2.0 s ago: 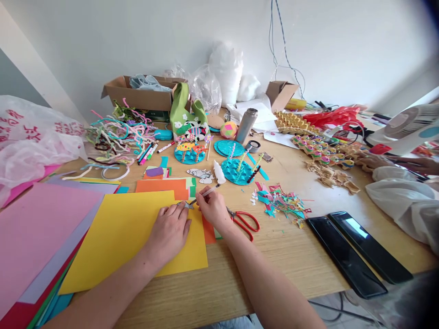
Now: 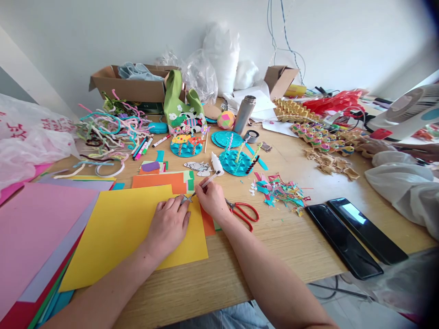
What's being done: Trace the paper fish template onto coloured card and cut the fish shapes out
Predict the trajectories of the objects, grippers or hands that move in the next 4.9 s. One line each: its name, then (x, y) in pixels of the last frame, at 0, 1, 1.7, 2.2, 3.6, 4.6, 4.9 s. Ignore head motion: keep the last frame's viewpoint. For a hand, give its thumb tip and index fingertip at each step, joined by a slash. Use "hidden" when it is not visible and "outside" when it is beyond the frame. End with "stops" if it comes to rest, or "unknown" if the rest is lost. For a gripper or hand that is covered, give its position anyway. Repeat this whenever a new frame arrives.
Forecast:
pencil: (205, 184) (204, 185) (205, 186) (204, 187) (182, 172) (181, 180) (180, 181)
left hand: (188, 212)/(190, 202) (188, 211)/(190, 202) (188, 212)/(190, 203) (187, 212)/(190, 203) (185, 215)/(186, 208) stops
right hand: (198, 187)/(199, 192) (196, 190)/(197, 193) (196, 191)/(198, 195) (197, 192)/(199, 196) (173, 168)/(179, 182) (174, 179)/(181, 190) (173, 179)/(180, 190)

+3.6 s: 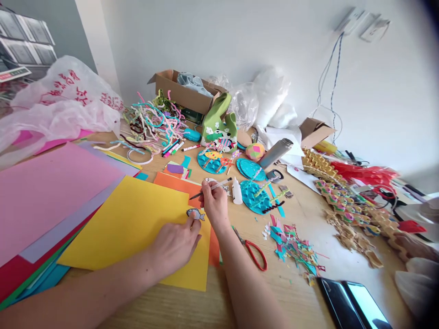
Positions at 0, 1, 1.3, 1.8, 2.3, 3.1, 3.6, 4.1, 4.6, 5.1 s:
pencil: (210, 188) (204, 194) (204, 195) stops
right hand: (204, 181)/(203, 196) (198, 190)/(201, 203) (197, 190)/(200, 203) (195, 192)/(199, 204) (193, 194)/(197, 205) stops

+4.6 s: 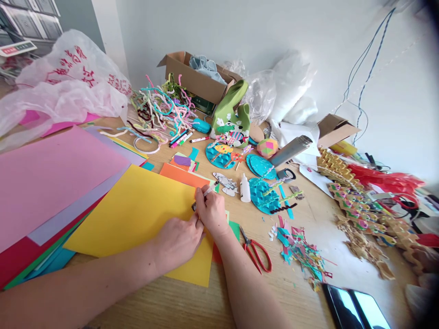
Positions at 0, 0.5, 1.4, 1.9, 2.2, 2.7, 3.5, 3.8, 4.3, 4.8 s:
pencil: (208, 191) (208, 191) (208, 193) (252, 189) (255, 216) (218, 224) (212, 223) stops
left hand: (201, 230)/(200, 223) (200, 229)/(201, 223) (200, 230)/(200, 222) (191, 224)/(201, 213) (191, 218)/(199, 205) (202, 215)/(203, 198) (200, 214)/(199, 202) stops
right hand: (199, 190)/(203, 202) (199, 190)/(204, 202) (202, 189)/(206, 202) (244, 178)/(237, 188) (249, 209)/(238, 214) (209, 224)/(206, 222) (206, 224)/(201, 219) (205, 224)/(200, 218) (206, 224)/(202, 220) (208, 223)/(204, 221)

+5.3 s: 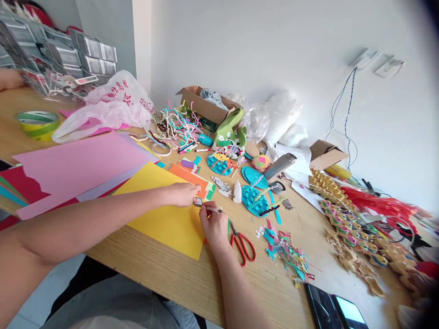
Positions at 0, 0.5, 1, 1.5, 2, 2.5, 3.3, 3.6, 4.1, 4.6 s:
left hand: (194, 200)/(196, 195) (188, 204)/(195, 202) (186, 205)/(195, 202) (187, 206)/(195, 202) (186, 205)/(195, 202) (185, 204)/(197, 201) (186, 204)/(199, 206) stops

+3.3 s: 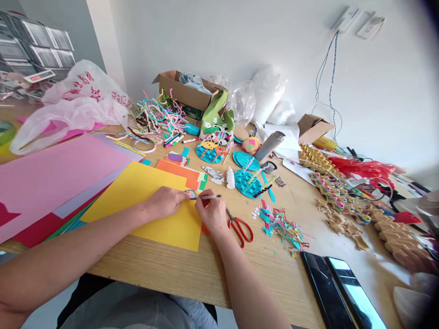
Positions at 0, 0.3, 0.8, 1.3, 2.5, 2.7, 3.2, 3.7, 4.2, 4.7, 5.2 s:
pencil: (206, 197) (207, 197) (209, 196) (210, 196) (211, 194) (211, 194) (212, 194) (216, 194) (214, 194) (216, 194) (212, 195)
left hand: (179, 199)/(192, 198) (180, 199)/(193, 197) (178, 200)/(192, 198) (178, 200)/(192, 198) (183, 198)/(192, 198) (183, 197)/(192, 198) (184, 198)/(191, 199) (185, 200)/(193, 200) (186, 196)/(195, 199) stops
right hand: (199, 199)/(199, 201) (197, 199)/(196, 200) (199, 198)/(198, 201) (200, 197)/(199, 200) (203, 196)/(203, 199) (204, 196)/(204, 199) (204, 196)/(204, 198) (205, 191)/(204, 191) (204, 191)/(203, 192) (207, 195)/(206, 198) (203, 196)/(203, 199)

